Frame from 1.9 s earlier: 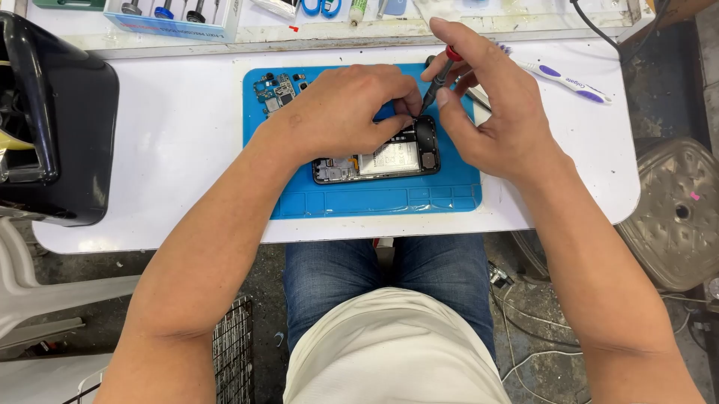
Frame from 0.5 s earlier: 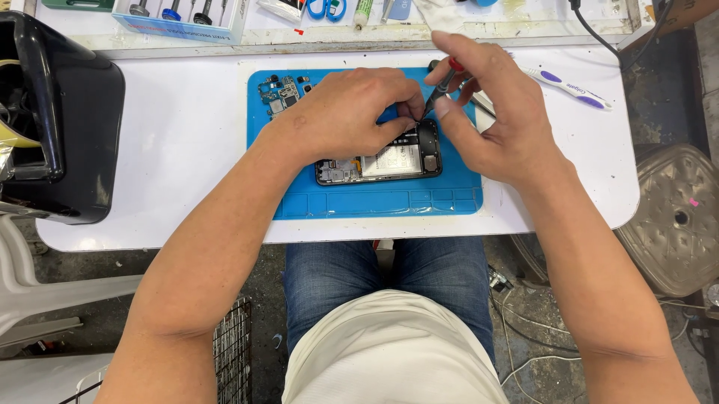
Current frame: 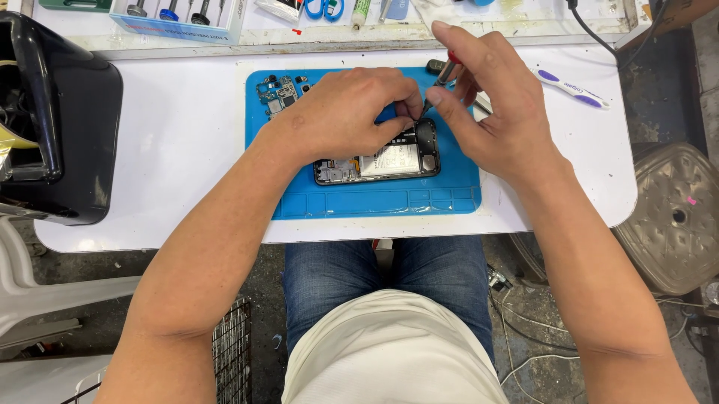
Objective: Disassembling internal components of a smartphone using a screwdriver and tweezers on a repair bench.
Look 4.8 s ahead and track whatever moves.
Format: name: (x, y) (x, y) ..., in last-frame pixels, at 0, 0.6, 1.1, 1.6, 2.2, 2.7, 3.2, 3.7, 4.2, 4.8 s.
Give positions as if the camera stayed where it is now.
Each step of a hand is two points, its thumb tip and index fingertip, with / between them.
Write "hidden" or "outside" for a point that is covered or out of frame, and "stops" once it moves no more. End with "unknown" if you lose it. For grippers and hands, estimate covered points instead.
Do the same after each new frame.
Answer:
gray precision screwdriver with red cap: (442, 81) (439, 85) (441, 81) (443, 80) (479, 54) (479, 57) (495, 64) (491, 69) stops
left hand: (406, 122)/(414, 119) (410, 119)/(415, 117) (408, 119)/(414, 118) (409, 116)/(416, 115) (360, 85)/(370, 86) (321, 90)/(327, 95) (331, 57)/(333, 59) (305, 65)/(312, 69) (290, 82)/(280, 89) (293, 86)/(296, 95)
right hand: (431, 87)/(441, 32) (433, 92)/(435, 41) (446, 88)/(441, 32) (434, 95)/(450, 27) (463, 62)/outside (460, 62)/outside (478, 71)/(533, 2) (476, 75)/(528, 11) (474, 77)/(522, 13) (473, 75)/(520, 12)

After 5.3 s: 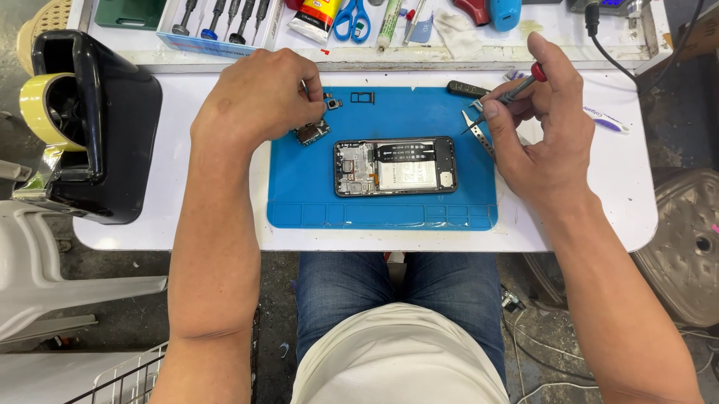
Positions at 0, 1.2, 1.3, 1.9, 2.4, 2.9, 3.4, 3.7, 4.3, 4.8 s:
gray precision screwdriver with red cap: (506, 98) (485, 109) (483, 109) (470, 117) stops
left hand: (314, 107)/(311, 110) (434, 131)/(456, 130) (430, 129)/(452, 132) (434, 133)/(444, 137) (434, 139)/(442, 139) stops
right hand: (489, 102)/(538, 43) (471, 115)/(509, 60) (469, 115)/(504, 61) (463, 122)/(467, 83) (474, 114)/(473, 82) (473, 120)/(476, 77) (463, 122)/(474, 78) (475, 119)/(482, 75) (461, 117)/(480, 76) (470, 119)/(478, 78)

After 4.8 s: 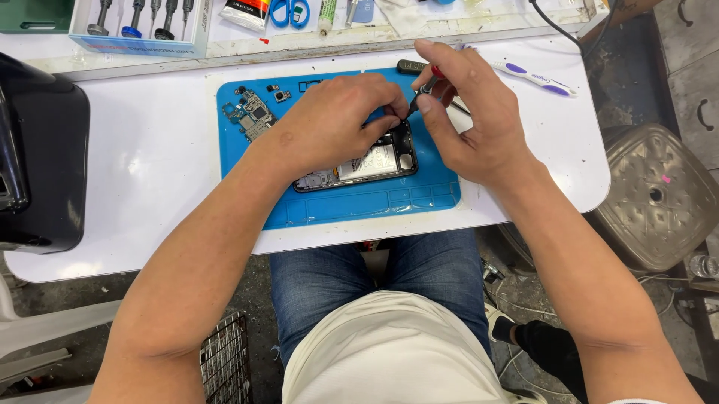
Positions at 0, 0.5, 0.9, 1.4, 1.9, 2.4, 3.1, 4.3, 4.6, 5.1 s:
gray precision screwdriver with red cap: (424, 90) (424, 91) (427, 90) (424, 91) (425, 89) (425, 91) (428, 92) (441, 90) (432, 99) (424, 112)
left hand: (396, 120)/(402, 119) (395, 120)/(401, 119) (395, 122)/(403, 120) (396, 122)/(402, 119) (394, 119)/(400, 119) (394, 120)/(402, 119) (395, 118)/(403, 118) (400, 122)/(394, 122) (321, 83)/(322, 86) (270, 86)/(267, 100)
right hand: (422, 95)/(423, 50) (427, 97)/(425, 50) (432, 97)/(429, 44) (429, 102)/(426, 49) (421, 92)/(424, 48) (428, 99)/(428, 48) (434, 101)/(427, 51) (425, 98)/(453, 34) (418, 111)/(433, 52) (422, 120)/(413, 80)

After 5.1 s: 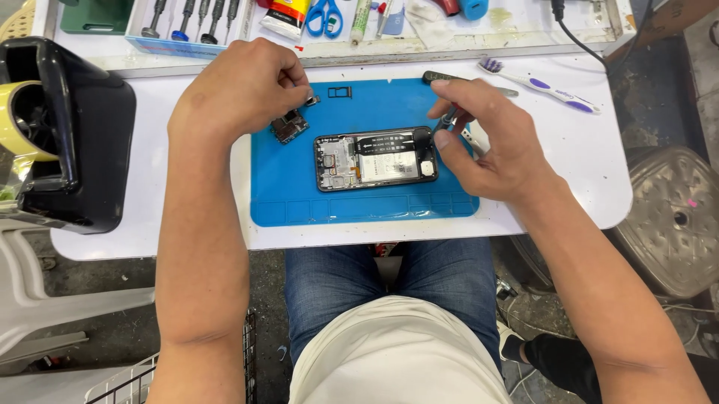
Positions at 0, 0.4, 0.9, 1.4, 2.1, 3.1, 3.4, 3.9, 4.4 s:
left hand: (300, 92)/(297, 104) (287, 93)/(284, 105) (285, 64)/(284, 76) (270, 83)/(285, 107) (353, 56)/(335, 75) (442, 139)/(432, 139) (424, 137)/(425, 130) (418, 132)/(417, 129) (422, 141)/(423, 139)
right hand: (443, 129)/(438, 91) (436, 121)/(440, 96) (450, 120)/(440, 96) (443, 120)/(442, 85) (452, 119)/(446, 86) (437, 123)/(446, 92) (449, 122)/(443, 80) stops

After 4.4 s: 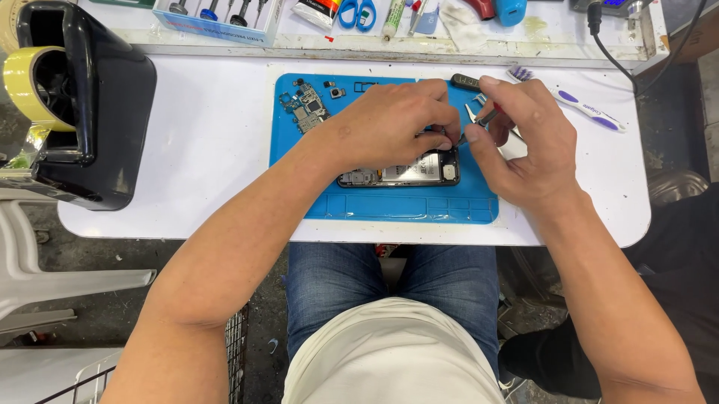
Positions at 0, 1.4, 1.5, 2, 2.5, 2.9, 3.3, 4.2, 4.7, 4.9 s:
right hand: (474, 123)/(484, 77) (475, 122)/(496, 82) (473, 123)/(497, 80) (487, 125)/(488, 85) (487, 128)/(483, 88) (481, 124)/(489, 82) (470, 125)/(483, 83) (468, 126)/(482, 90) stops

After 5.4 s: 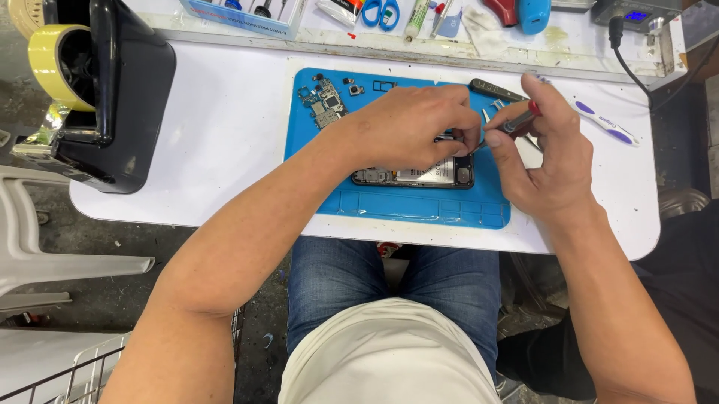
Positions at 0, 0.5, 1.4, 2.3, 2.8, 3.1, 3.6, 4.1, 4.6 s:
gray precision screwdriver with red cap: (508, 127) (544, 110) (538, 110) (548, 110) (539, 118) (520, 129) (513, 133) (491, 150) (491, 150)
left hand: (461, 148)/(467, 153) (462, 151)/(453, 157) (458, 64)/(474, 59) (497, 80)/(498, 75) (459, 143)/(467, 148) (454, 144)/(463, 145) (456, 155)/(466, 154) (460, 158)/(458, 161) (461, 166)/(464, 158)
right hand: (496, 129)/(530, 81) (527, 108)/(576, 59) (519, 109)/(561, 62) (534, 109)/(583, 58) (522, 118)/(563, 73) (503, 132)/(536, 91) (494, 135)/(520, 100) (504, 145)/(500, 135) (507, 151)/(498, 132)

